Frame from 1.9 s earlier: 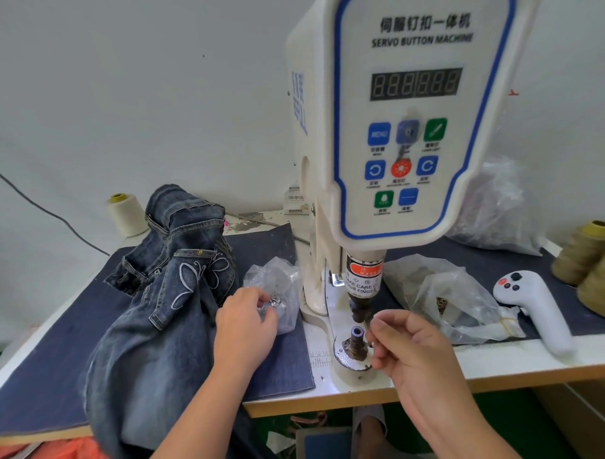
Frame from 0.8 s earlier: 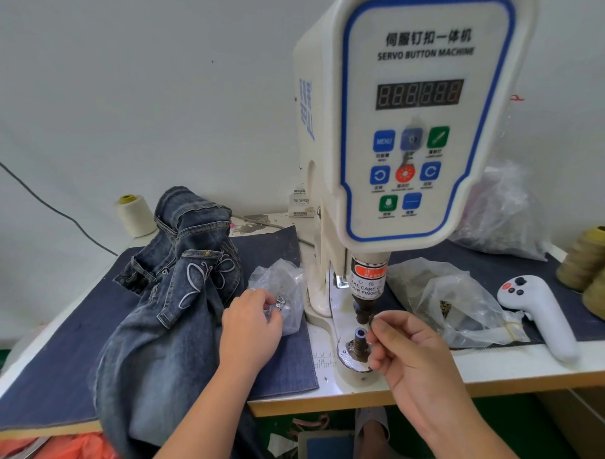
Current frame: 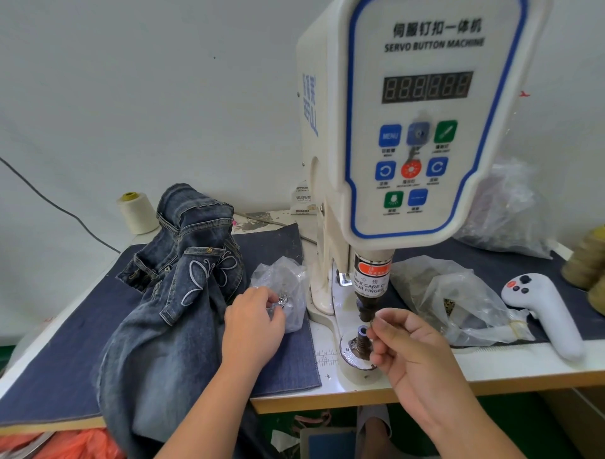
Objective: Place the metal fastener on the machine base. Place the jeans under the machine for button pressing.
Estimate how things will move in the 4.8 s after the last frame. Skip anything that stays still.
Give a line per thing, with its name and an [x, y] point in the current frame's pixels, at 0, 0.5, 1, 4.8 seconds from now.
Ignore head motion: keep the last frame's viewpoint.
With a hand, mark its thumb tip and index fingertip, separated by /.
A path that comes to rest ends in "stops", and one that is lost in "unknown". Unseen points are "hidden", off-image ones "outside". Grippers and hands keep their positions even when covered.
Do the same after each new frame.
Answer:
blue jeans with butterfly embroidery: [172, 317] [172, 317] [172, 317] [398, 407]
left hand: [276, 304]/[277, 300] [276, 305]/[277, 301] [276, 304]/[277, 300] [347, 354]/[342, 375]
right hand: [371, 330]/[367, 321] [367, 334]/[366, 323] [362, 328]/[371, 309] [446, 433]/[426, 361]

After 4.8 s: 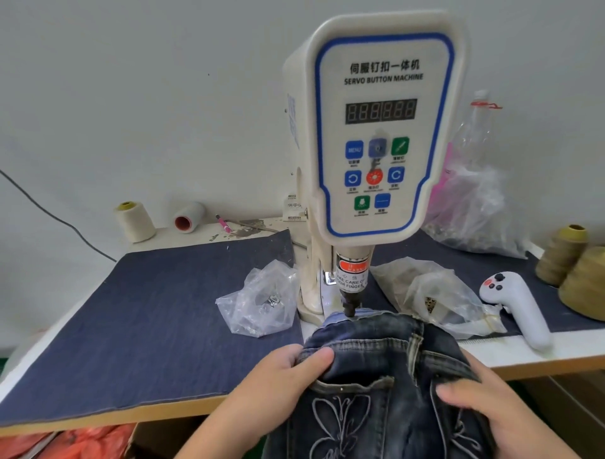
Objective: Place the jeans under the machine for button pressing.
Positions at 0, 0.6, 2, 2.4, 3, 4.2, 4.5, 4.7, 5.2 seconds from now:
blue jeans with butterfly embroidery: [378, 393] [363, 369] [348, 369] stops
left hand: [332, 346]/[329, 368] [305, 313]/[309, 315] [296, 298]/[288, 315] [301, 301]/[292, 320] [301, 301]/[293, 320] [292, 290]/[289, 314] [295, 294]/[290, 317] [296, 295]/[290, 318] [292, 296]/[295, 304]
right hand: [419, 413]/[404, 351] [390, 314]/[385, 317] [372, 309]/[369, 305] [380, 313]/[376, 307] [379, 310]/[375, 303] [377, 299]/[375, 291] [379, 305]/[377, 296] [378, 308]/[375, 298] [383, 324]/[376, 300]

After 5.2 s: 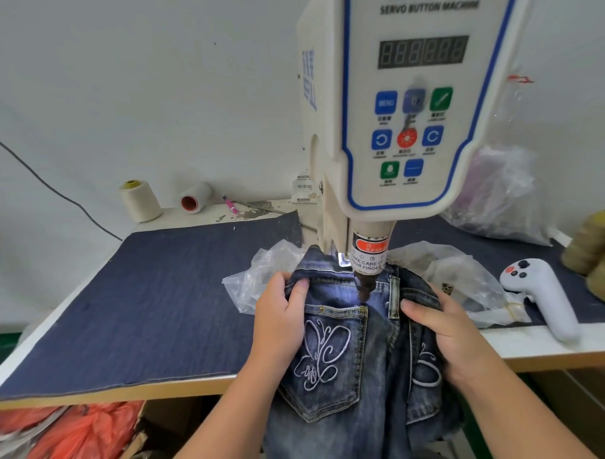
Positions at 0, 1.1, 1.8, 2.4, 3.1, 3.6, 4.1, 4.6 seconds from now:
left hand: [302, 278]/[305, 287] [314, 301]/[329, 288] [322, 318]/[336, 315] [317, 355]/[338, 320] [308, 320]/[327, 297] [300, 302]/[312, 306] [304, 308]/[308, 302] [304, 307]/[308, 302]
right hand: [399, 310]/[392, 285] [391, 300]/[394, 283] [391, 294]/[391, 278] [384, 288]/[386, 273] [373, 292]/[373, 274] [377, 290]/[376, 275] [386, 297]/[385, 286] [384, 294]/[384, 283]

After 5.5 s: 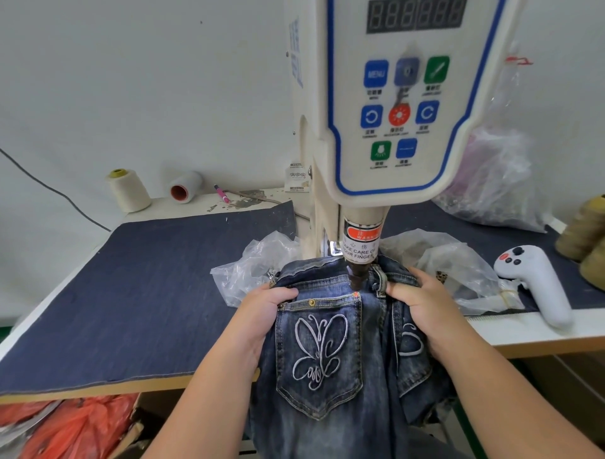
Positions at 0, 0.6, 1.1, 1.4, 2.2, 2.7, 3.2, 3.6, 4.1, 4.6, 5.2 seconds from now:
right hand: [377, 284]/[378, 273] [377, 284]/[376, 274] [377, 284]/[376, 273] [377, 285]/[375, 273] [380, 284]/[378, 275] [380, 283]/[378, 273] [380, 284]/[378, 274] [379, 283]/[378, 272] [380, 283]/[378, 271] [380, 284]/[379, 274] [384, 294]/[386, 282]

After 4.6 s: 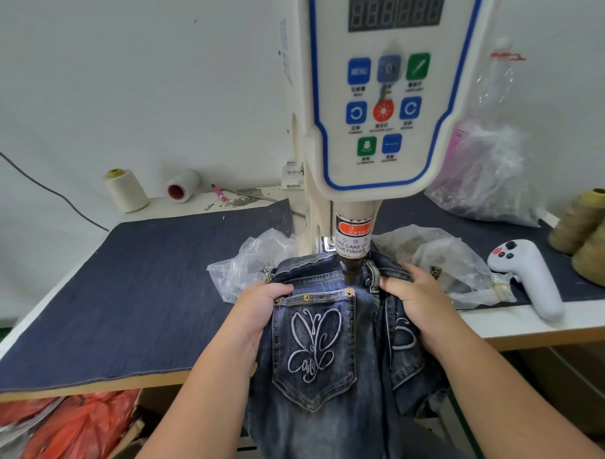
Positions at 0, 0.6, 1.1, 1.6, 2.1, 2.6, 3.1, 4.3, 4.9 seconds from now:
blue jeans with butterfly embroidery: [341, 351] [344, 355] [343, 384] [345, 380] [357, 381] [318, 396] [273, 393] [256, 336] [309, 359]
left hand: [290, 291]/[296, 291] [289, 296]/[298, 293] [305, 355]/[317, 331] [312, 371]/[298, 349] outside/[302, 408] [311, 438]/[339, 358] [216, 431]/[302, 360] [164, 274]/[190, 263] [233, 277]/[199, 271]
right hand: [374, 280]/[373, 269] [377, 288]/[379, 276] [376, 350]/[376, 336] [369, 373]/[379, 359] [377, 348]/[384, 334] [275, 392]/[288, 341] [311, 421]/[315, 385] [308, 449]/[281, 380] [370, 303]/[357, 293]

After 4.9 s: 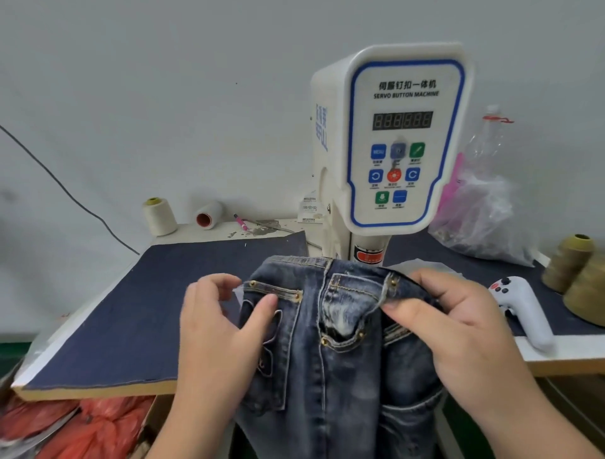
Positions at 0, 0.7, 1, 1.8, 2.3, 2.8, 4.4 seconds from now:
blue jeans with butterfly embroidery: [336, 355] [347, 360] [308, 354] [338, 356] [315, 340] [301, 345] [246, 315]
left hand: [272, 291]/[248, 284] [335, 347]/[296, 351] [265, 310]/[237, 314] [290, 322]/[258, 333] [373, 409]/[331, 376] [294, 380]/[260, 377] [173, 245]/[220, 239]
right hand: [385, 307]/[374, 304] [371, 310]/[365, 308] [373, 362]/[356, 298] [410, 317]/[389, 283] [317, 275]/[317, 255] [352, 302]/[332, 248] [278, 415]/[279, 328]

